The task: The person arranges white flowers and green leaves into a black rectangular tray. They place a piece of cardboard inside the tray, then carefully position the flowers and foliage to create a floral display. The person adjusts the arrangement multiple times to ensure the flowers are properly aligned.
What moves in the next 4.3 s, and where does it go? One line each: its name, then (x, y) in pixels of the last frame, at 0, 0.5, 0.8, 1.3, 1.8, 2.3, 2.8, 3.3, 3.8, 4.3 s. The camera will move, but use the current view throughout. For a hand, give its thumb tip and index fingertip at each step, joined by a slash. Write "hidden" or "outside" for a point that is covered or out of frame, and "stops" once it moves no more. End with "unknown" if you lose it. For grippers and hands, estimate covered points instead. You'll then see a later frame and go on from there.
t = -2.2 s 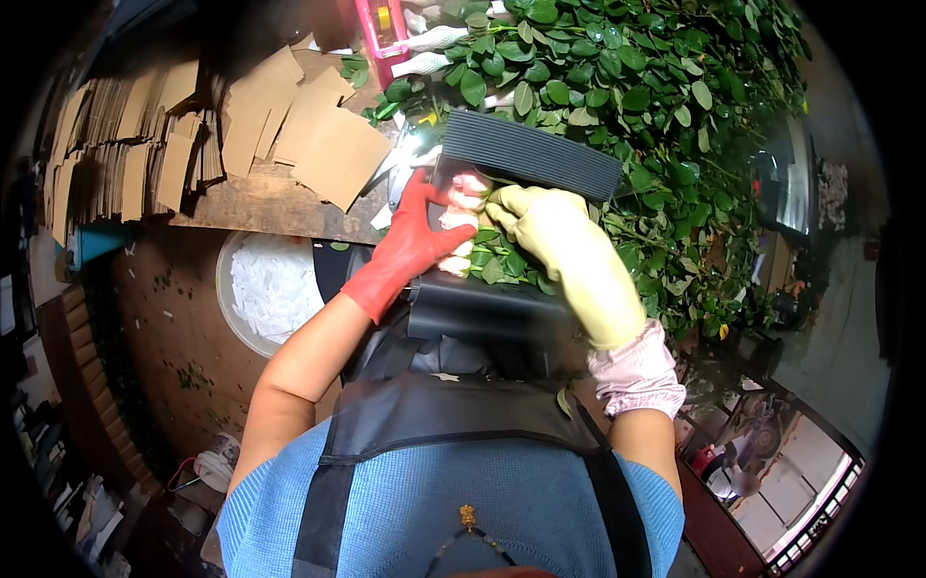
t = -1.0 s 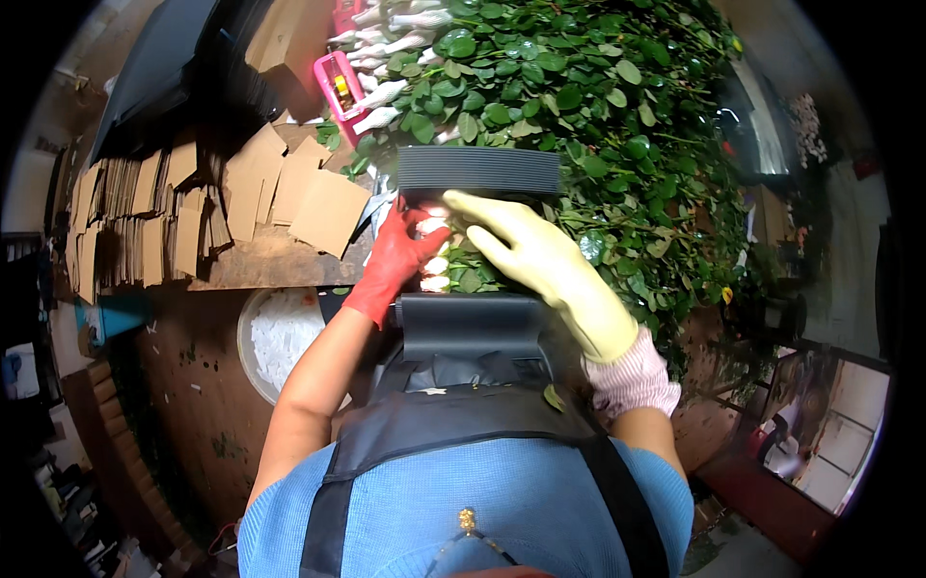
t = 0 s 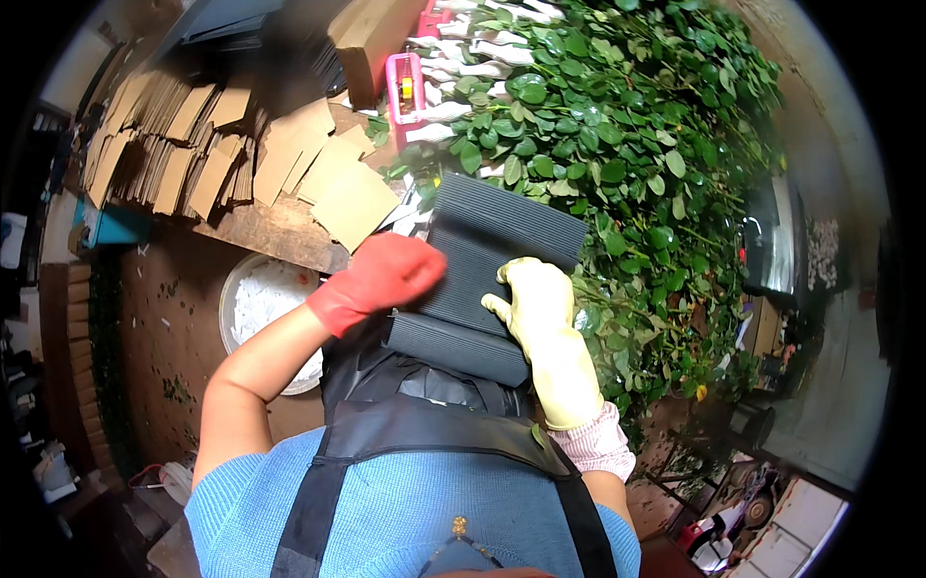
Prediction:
black corrugated wrapping sheet: (485, 275) (488, 273) (500, 255) (508, 259) (497, 261) (511, 242) (493, 258) (473, 308) (491, 280) (479, 279)
brown cardboard piece: (356, 204) (356, 204) (343, 206) (339, 213) (345, 206) (347, 124) (437, 283) (447, 163) (463, 279) (458, 279)
brown cardboard piece: hidden hidden hidden hidden hidden hidden (410, 280) (376, 165) (372, 180) (372, 180)
left hand: (435, 281)/(437, 260) (479, 302)/(503, 263) (479, 300)/(503, 262) (484, 297)/(510, 262) (465, 283)/(494, 254) (469, 298)/(485, 259) (480, 314)/(498, 274) (474, 305)/(491, 263) (446, 280)/(464, 261) (440, 299)/(450, 283)
right hand: (493, 303)/(509, 277) (470, 298)/(482, 298) (348, 216)/(349, 204) (344, 226)/(324, 199) (340, 201)/(342, 201) (360, 118)/(362, 119) (444, 297)/(443, 273) (452, 128)/(464, 115) (482, 262)/(492, 284) (513, 276)/(513, 273)

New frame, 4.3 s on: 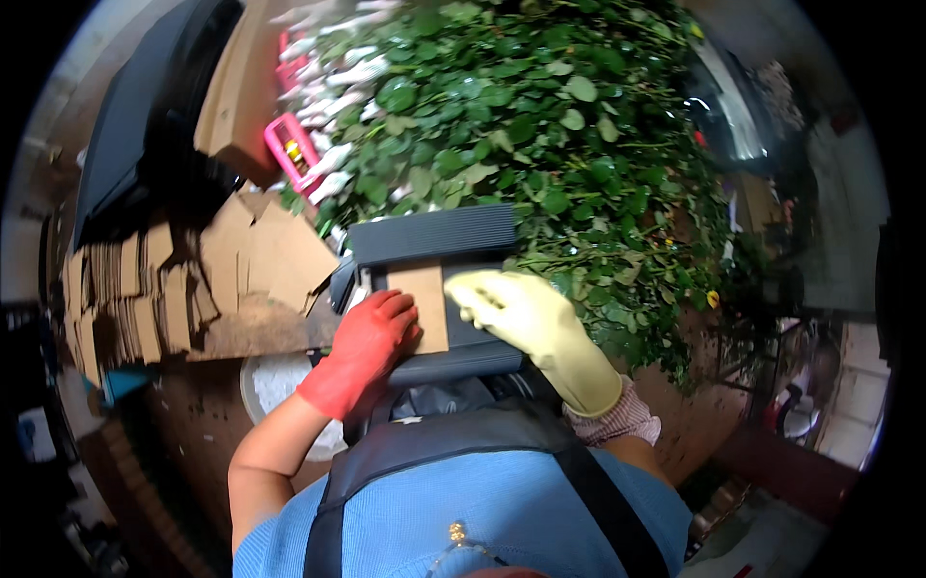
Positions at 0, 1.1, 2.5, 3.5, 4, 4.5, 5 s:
leafy pale pink rose: hidden (515, 331) (515, 326) (503, 341) (496, 340) (483, 349) (483, 349)
leafy pale pink rose: hidden hidden hidden (479, 143) (278, 84) (548, 314) (518, 329)
white mesh bud sleeve: hidden hidden hidden (391, 183) (81, 223) (415, 317) (417, 323)
left hand: (413, 330)/(415, 312) (413, 355)/(415, 286) (416, 355)/(419, 326) (414, 358)/(420, 337) (409, 354)/(416, 330) (418, 357)/(416, 282) (413, 344)/(422, 312)
right hand: (465, 285)/(467, 279) (580, 316)/(590, 333) (589, 318)/(588, 313) (532, 140)/(529, 137) (447, 62)/(407, 29) (615, 305)/(597, 290) (508, 135)/(498, 128)

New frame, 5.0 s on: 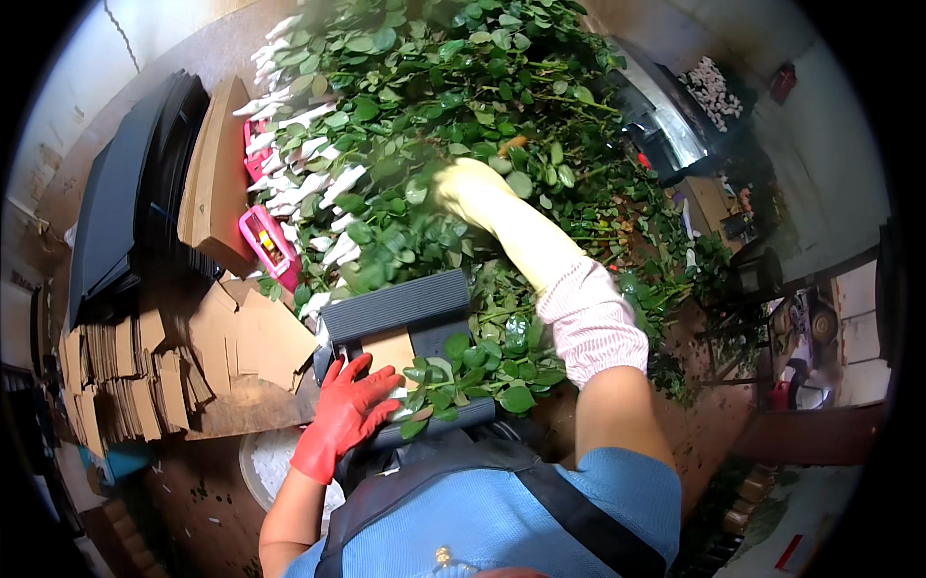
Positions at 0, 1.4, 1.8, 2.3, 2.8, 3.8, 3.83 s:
leafy pale pink rose: (412, 210) (484, 334) (452, 353) stops
leafy pale pink rose: hidden hidden hidden (380, 325) (479, 336) hidden hidden
white mesh bud sleeve: hidden (374, 388) (383, 375) stops
white mesh bud sleeve: hidden hidden hidden (218, 418) (380, 353) hidden hidden
white mesh bud sleeve: hidden hidden hidden hidden hidden (331, 428) (361, 420)
left hand: (394, 409)/(398, 380) (398, 398)/(370, 336) (390, 394)/(387, 361) (389, 380)/(380, 349) (389, 381)/(377, 339) (378, 366)/(374, 346) (382, 364)/(378, 344)
right hand: (450, 204)/(440, 200) (578, 305)/(549, 298) (517, 245)/(493, 229) (500, 259)/(467, 254) (574, 317)/(549, 301) (534, 263)/(500, 250) (544, 277)/(513, 263)

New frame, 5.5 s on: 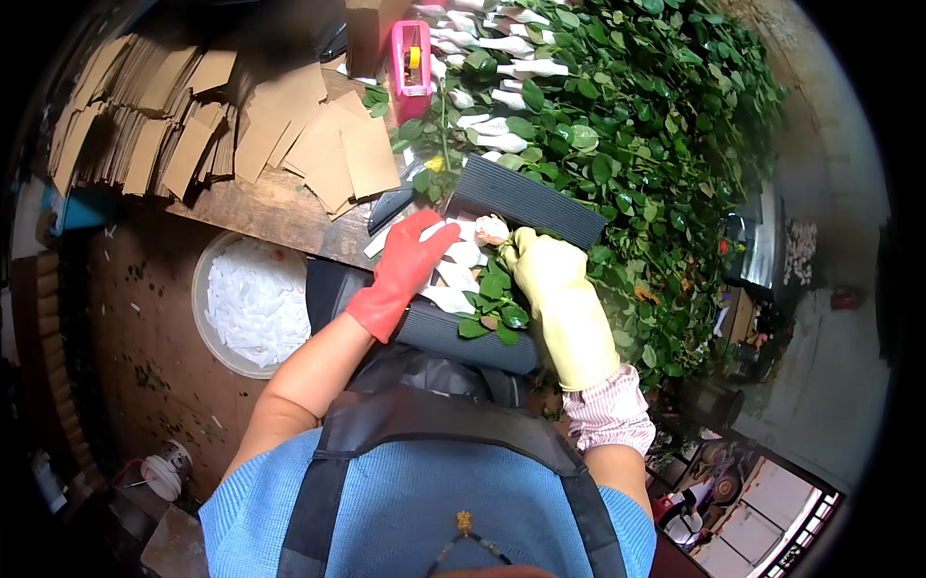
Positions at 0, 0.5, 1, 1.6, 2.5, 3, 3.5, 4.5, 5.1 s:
leafy pale pink rose: (501, 318) (501, 318) (501, 318) (501, 318) (474, 306) (484, 311) (482, 309) (489, 318) (489, 318)
leafy pale pink rose: (496, 263) (490, 264) (491, 260) (515, 258) (515, 258) (515, 258) (515, 258) (515, 258) (496, 269)
white mesh bud sleeve: (449, 298) (449, 298) (449, 298) (449, 298) (417, 288) hidden hidden hidden hidden
white mesh bud sleeve: (463, 253) (463, 253) (392, 203) hidden hidden hidden hidden hidden hidden
white mesh bud sleeve: (449, 228) (370, 233) hidden hidden hidden hidden hidden hidden hidden
left hand: (453, 228)/(451, 233) (393, 230)/(386, 222) (365, 203)/(368, 219) (420, 245)/(408, 250) (379, 266)/(374, 266) (384, 278)/(395, 233) (431, 289)/(458, 220) (465, 287)/(437, 203) (467, 271)/(459, 253)
right hand: (501, 250)/(523, 247) (491, 261)/(518, 253) (489, 262)/(511, 247) (478, 286)/(489, 286) (490, 317)/(496, 310) (487, 305)/(492, 302) (494, 318)/(498, 312) (486, 294)/(489, 273) (502, 308)/(505, 267)

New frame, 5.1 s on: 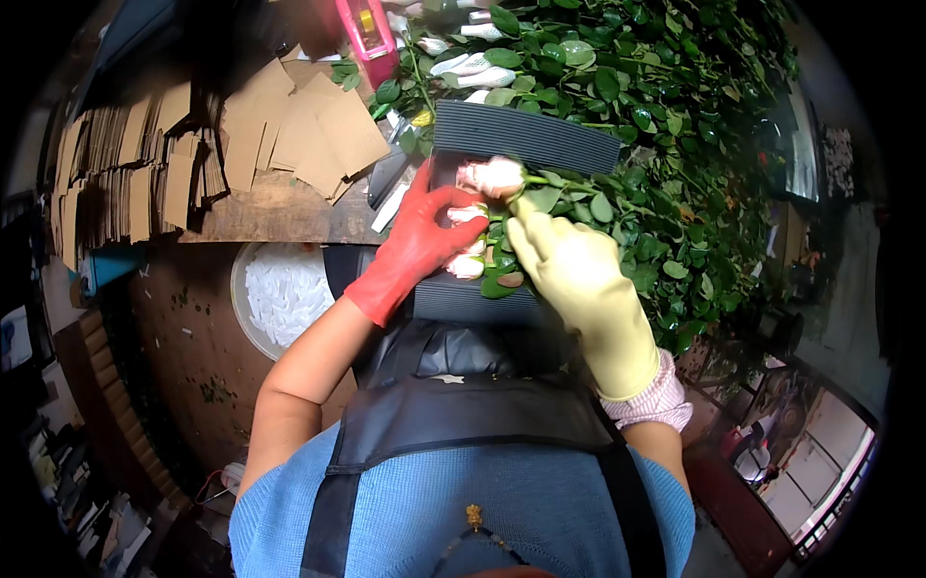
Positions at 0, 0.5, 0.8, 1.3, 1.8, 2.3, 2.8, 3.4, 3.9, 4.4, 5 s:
brown cardboard piece: (354, 133) (354, 133) (354, 133) (354, 133) (354, 133) (354, 133) (344, 129) (506, 228) (500, 218) (502, 227) (507, 198)
leafy pale pink rose: (547, 184) (522, 206) (517, 209) (515, 206) (513, 204) (511, 201) (511, 201) hidden hidden hidden hidden
leafy pale pink rose: (553, 188) (534, 184) (533, 184) (524, 191) (496, 181) (514, 181) (514, 181) hidden hidden hidden hidden
left hand: (483, 226)/(472, 207) (483, 226)/(449, 164) (478, 216)/(462, 172) (487, 203)/(462, 180) (480, 209)/(452, 196) (393, 165)/(367, 145) (343, 138)/(326, 140) (478, 257)/(464, 255) (447, 196)/(447, 163) (478, 261)/(503, 177) (495, 203)/(504, 172)
right hand: (530, 259)/(525, 214) (504, 206)/(506, 211) (501, 209)/(509, 202) (521, 199)/(502, 171) (491, 208)/(487, 176) (544, 217)/(536, 164) (552, 222)/(548, 178) (526, 237)/(536, 244) (516, 214)/(529, 231) (540, 303)/(544, 316) (528, 236)/(529, 205)

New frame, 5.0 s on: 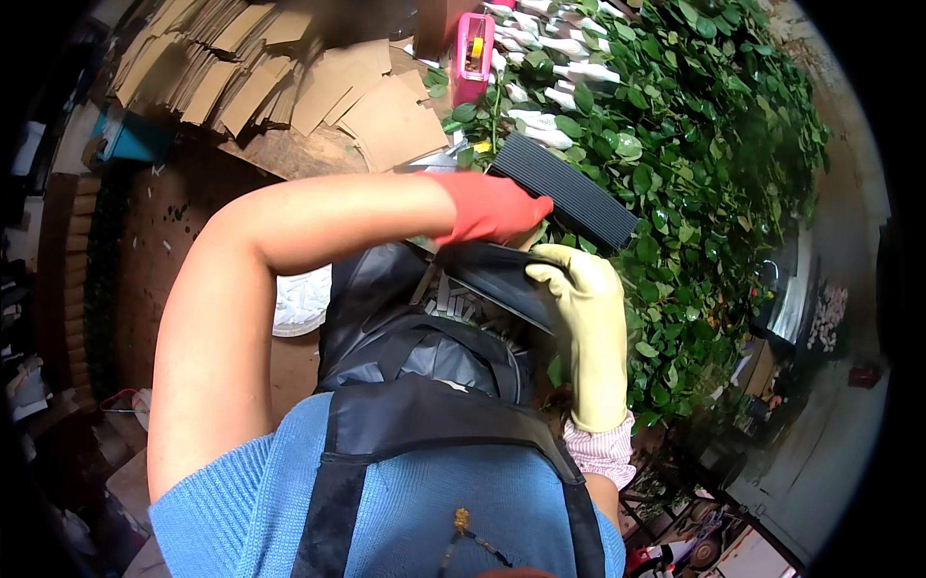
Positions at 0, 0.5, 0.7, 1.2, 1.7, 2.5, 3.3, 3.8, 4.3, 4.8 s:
black corrugated wrapping sheet: (532, 243) (523, 244) (524, 248) (521, 249) (512, 246) (516, 245) (519, 242) (506, 242) (506, 240) (527, 256)
brown cardboard piece: (527, 236) (517, 212) (517, 212) hidden hidden hidden hidden hidden hidden hidden
black stapler: (433, 179) (433, 179) (433, 179) (433, 179) (453, 165) (447, 232) (455, 216) (466, 176) (425, 188) hidden
left hand: (515, 237)/(531, 216) (484, 284)/(516, 271) (491, 285)/(519, 270) (463, 240)/(473, 208) (433, 202)/(436, 161) (405, 246)/(433, 218) (429, 225)/(432, 217) (459, 157)/(464, 148) (399, 185)/(413, 157) (492, 304)/(549, 230)
right hand: (533, 273)/(543, 248) (559, 211)/(571, 193) (559, 200)/(565, 175) (534, 284)/(526, 238) (547, 296)/(527, 244) (555, 296)/(538, 241) (558, 293)/(538, 241) (548, 286)/(532, 237) (508, 301)/(527, 242) (537, 311)/(575, 271)

